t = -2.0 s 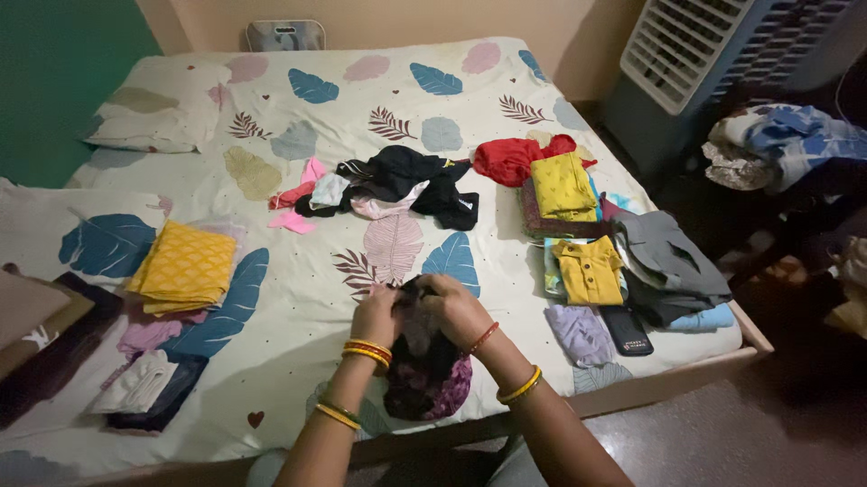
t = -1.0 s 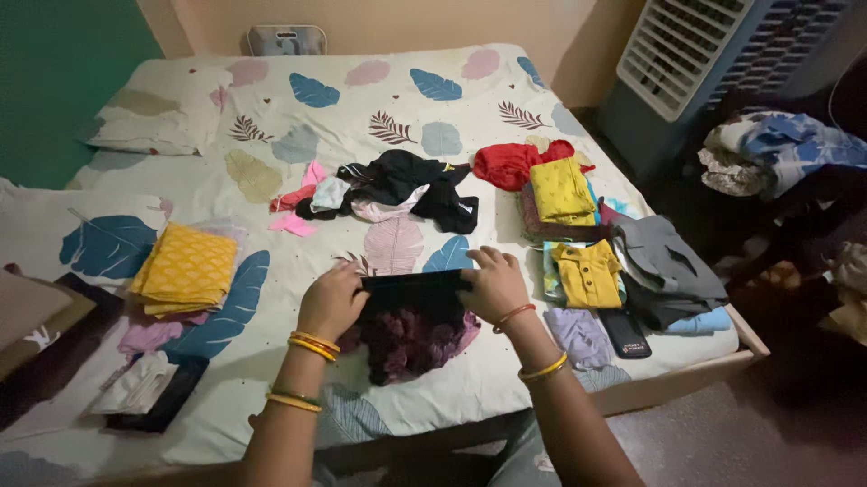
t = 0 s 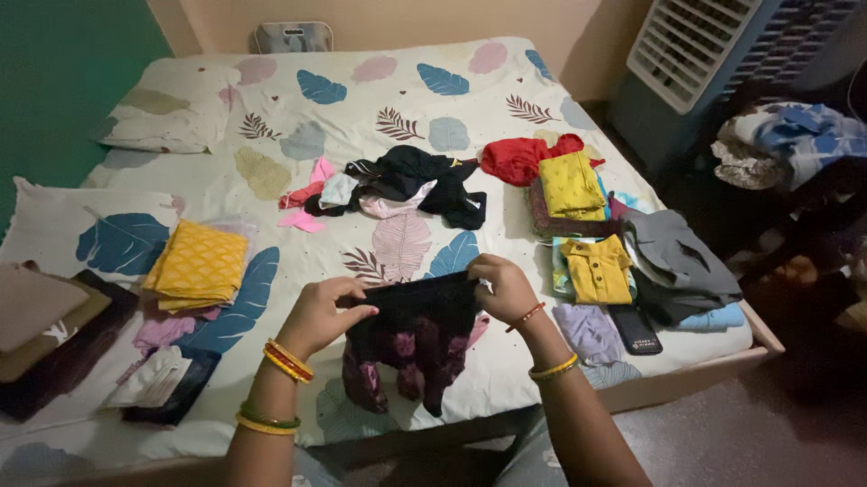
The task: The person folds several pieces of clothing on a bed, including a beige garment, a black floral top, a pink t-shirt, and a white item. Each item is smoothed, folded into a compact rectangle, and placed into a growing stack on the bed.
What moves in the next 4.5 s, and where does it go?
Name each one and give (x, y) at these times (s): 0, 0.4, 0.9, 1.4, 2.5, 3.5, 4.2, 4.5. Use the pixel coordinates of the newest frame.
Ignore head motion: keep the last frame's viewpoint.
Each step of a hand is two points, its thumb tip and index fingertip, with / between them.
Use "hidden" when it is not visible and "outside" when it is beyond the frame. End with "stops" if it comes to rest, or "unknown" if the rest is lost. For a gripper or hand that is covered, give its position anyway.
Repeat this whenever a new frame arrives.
black garment with pink flowers: (410, 335) (397, 341) (394, 345) (419, 334) (426, 338) (407, 341) (393, 338) (333, 291)
pink, navy and white t-shirt: (477, 330) (477, 330) (477, 330) (477, 330) (477, 330) (477, 330) (477, 330) (402, 310)
left hand: (374, 311)/(360, 299) (362, 311)/(349, 298) (362, 307)/(341, 293) (373, 305)/(362, 294) (377, 294)/(384, 277) (403, 318)/(389, 267) (357, 301)/(369, 258) (323, 295)/(326, 247)
right hand: (480, 288)/(471, 279) (463, 307)/(464, 290) (457, 301)/(457, 296) (466, 298)/(479, 287) (474, 290)/(477, 280) (414, 312)/(425, 274) (467, 289)/(466, 273) (441, 320)/(461, 305)

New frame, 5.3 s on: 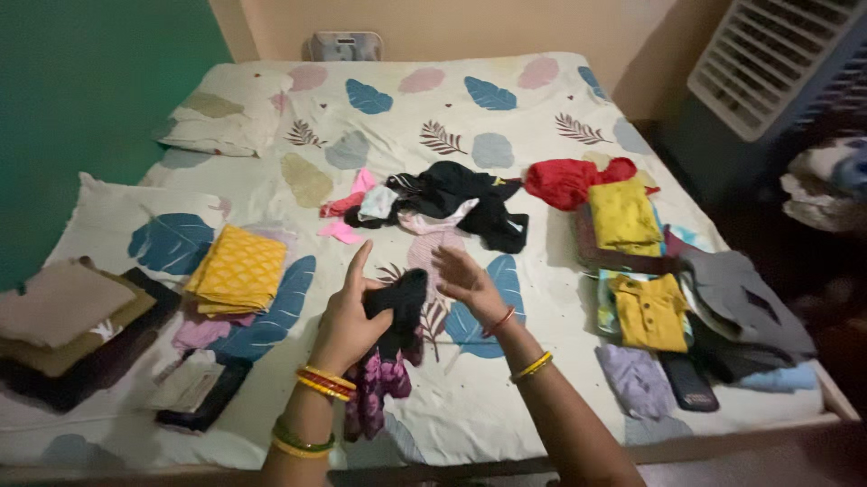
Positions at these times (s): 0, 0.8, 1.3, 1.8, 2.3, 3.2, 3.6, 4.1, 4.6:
black garment with pink flowers: (389, 345) (456, 359) (483, 351) (468, 316) (459, 307) (455, 348) (456, 348) (472, 332) (463, 324)
left hand: (387, 313)/(364, 241) (431, 364)/(417, 336) (421, 352)/(417, 348) (395, 329)/(400, 316) (396, 277)/(395, 271) (409, 404)/(417, 382) (407, 407)/(412, 388) (416, 347)/(419, 337) (431, 313)/(426, 289)
right hand: (438, 288)/(438, 247) (477, 312)/(452, 258) (519, 287)/(503, 244) (540, 312)/(532, 290) (529, 280)/(524, 258) (516, 408)/(496, 383) (495, 400)/(483, 389) (456, 382)/(446, 355) (480, 356)/(482, 340)

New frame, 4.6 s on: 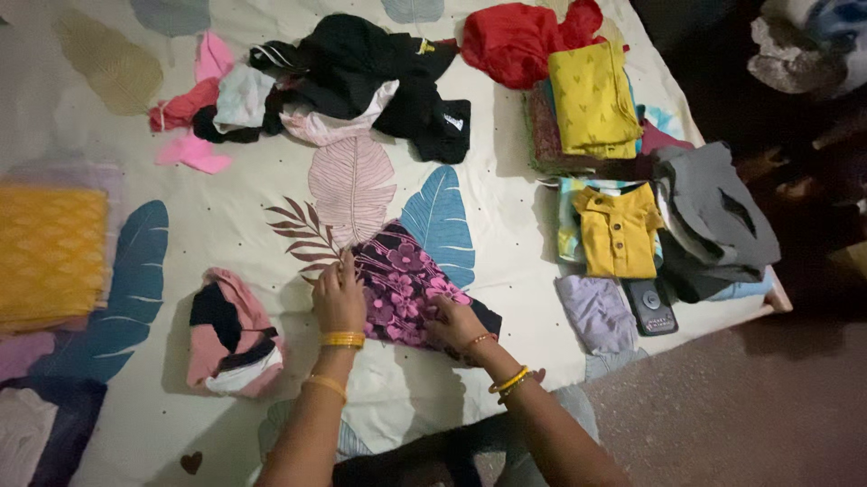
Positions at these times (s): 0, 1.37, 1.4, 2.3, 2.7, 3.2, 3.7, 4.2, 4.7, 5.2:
black garment with pink flowers: (404, 291) (428, 315) (426, 313) (413, 316) (418, 319) (379, 308) (377, 307) (382, 304) (391, 293) (384, 293)
left hand: (359, 282)/(347, 252) (388, 355)/(384, 299) (390, 357)/(388, 299) (418, 329)/(398, 298) (422, 335)/(407, 297) (413, 336)/(407, 310) (396, 345)/(396, 324) (398, 320)/(398, 286) (403, 321)/(393, 284) (401, 314)/(394, 278)
right hand: (429, 327)/(429, 305) (390, 344)/(385, 312) (391, 347)/(387, 316) (474, 323)/(500, 302) (474, 332)/(479, 319) (375, 288)/(389, 271) (398, 306)/(389, 301) (400, 318)/(396, 290) (399, 329)/(404, 283) (395, 328)/(401, 283)

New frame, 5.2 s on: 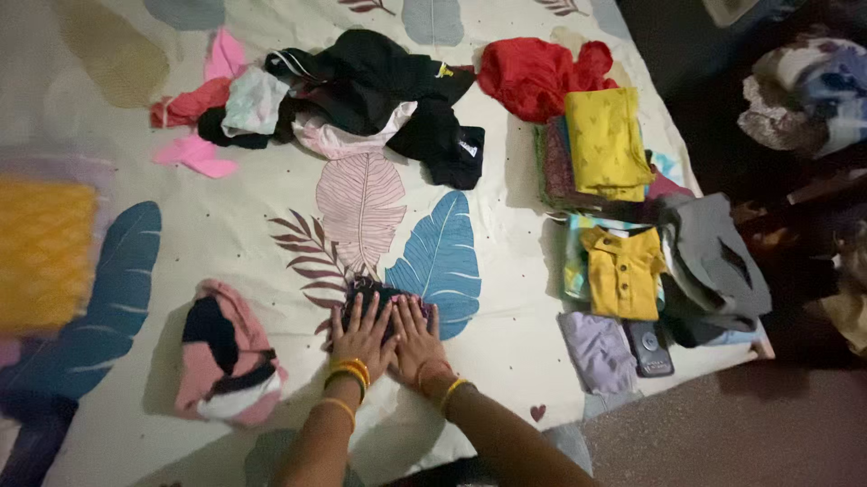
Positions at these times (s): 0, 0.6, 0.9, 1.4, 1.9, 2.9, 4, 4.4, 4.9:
black garment with pink flowers: (381, 314) (379, 324) (384, 322) (390, 305) (432, 271) (536, 246) stops
pink, navy and white t-shirt: (229, 353) (229, 353) (229, 353) (229, 353) (229, 353) (229, 353) (389, 395) (418, 419) (422, 427)
left hand: (396, 336)/(391, 298) (372, 405)/(346, 364) (357, 384)/(338, 353) (380, 370)/(332, 344) (375, 370)/(335, 341) (380, 364)/(340, 335) (327, 391)/(375, 389) (355, 448)/(415, 412) outside/(419, 434)
right hand: (388, 349)/(398, 304) (381, 377)/(377, 337) (359, 368)/(364, 325) (379, 320)/(378, 300) (463, 259)/(446, 254) (297, 321)/(313, 288) (436, 375)/(431, 380) (445, 424)/(437, 375) (449, 428)/(443, 409)

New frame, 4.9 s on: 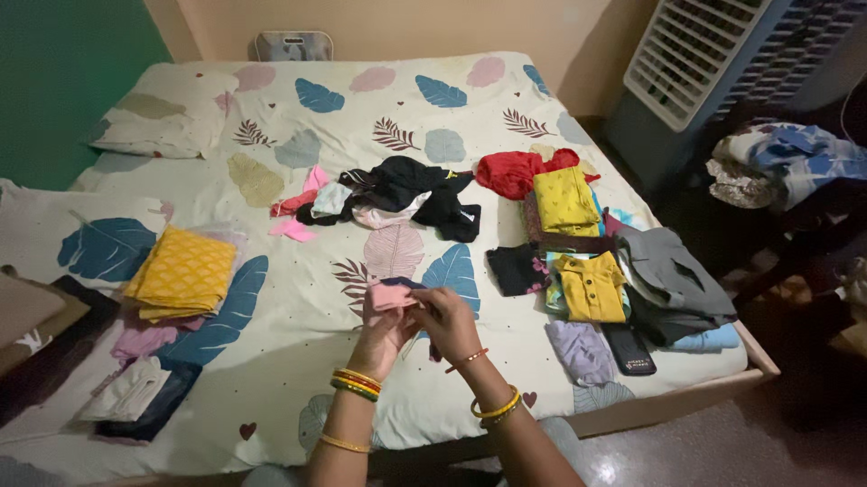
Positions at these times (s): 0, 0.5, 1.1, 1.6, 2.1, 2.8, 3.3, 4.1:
pink, navy and white t-shirt: (400, 300) (403, 323) (409, 337) (414, 337) (411, 345) (411, 346) (408, 347) (401, 355)
left hand: (394, 312)/(394, 291) (389, 308)/(405, 316) (362, 311)/(378, 304) (395, 324)/(383, 307) (372, 325)/(386, 330) (385, 332)/(391, 325) (383, 328)/(402, 324) (355, 319)/(370, 313)
right hand: (419, 312)/(413, 296) (413, 319)/(414, 301) (440, 303)/(433, 307) (452, 314)/(435, 315) (433, 340)/(430, 328) (435, 324)/(418, 318) (439, 323)/(431, 322) (424, 324)/(398, 337)

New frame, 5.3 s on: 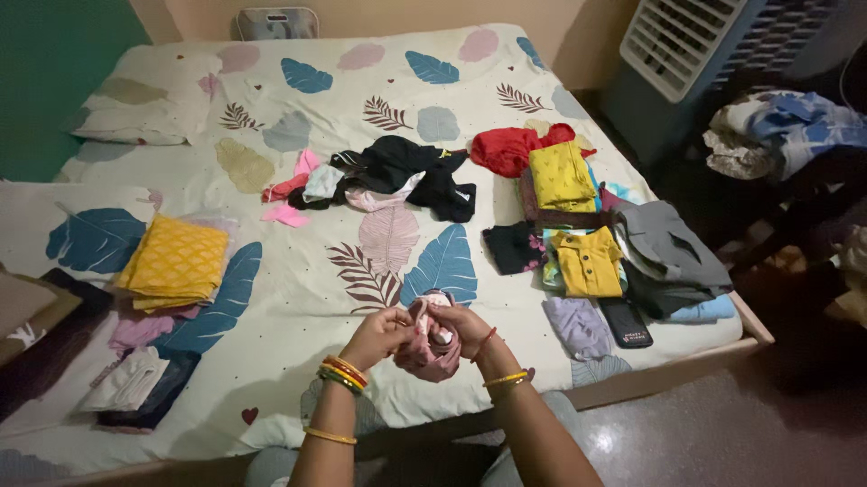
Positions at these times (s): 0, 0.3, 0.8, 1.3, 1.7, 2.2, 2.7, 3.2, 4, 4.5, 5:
pink, navy and white t-shirt: (428, 338) (422, 344) (420, 340) (420, 347) (426, 334) (424, 333) (428, 334) (436, 329) (392, 328) (398, 332) (398, 341)
left hand: (416, 331)/(413, 331) (387, 308)/(400, 305) (368, 306)/(383, 309) (366, 303)/(374, 305) (386, 319)/(379, 320) (377, 323)/(380, 309) (379, 307)/(364, 299) (402, 325)/(414, 322) (292, 284)/(314, 285) (322, 284)/(338, 292) (385, 291)/(404, 297)
right hand: (433, 307)/(423, 313) (430, 313)/(420, 316) (447, 312)/(433, 304) (441, 334)/(431, 321) (451, 311)/(441, 303) (449, 306)/(442, 297) (456, 297)/(443, 294) (454, 293)/(445, 292) (463, 307)/(454, 309) (483, 301)/(481, 302) (407, 319)/(399, 322)

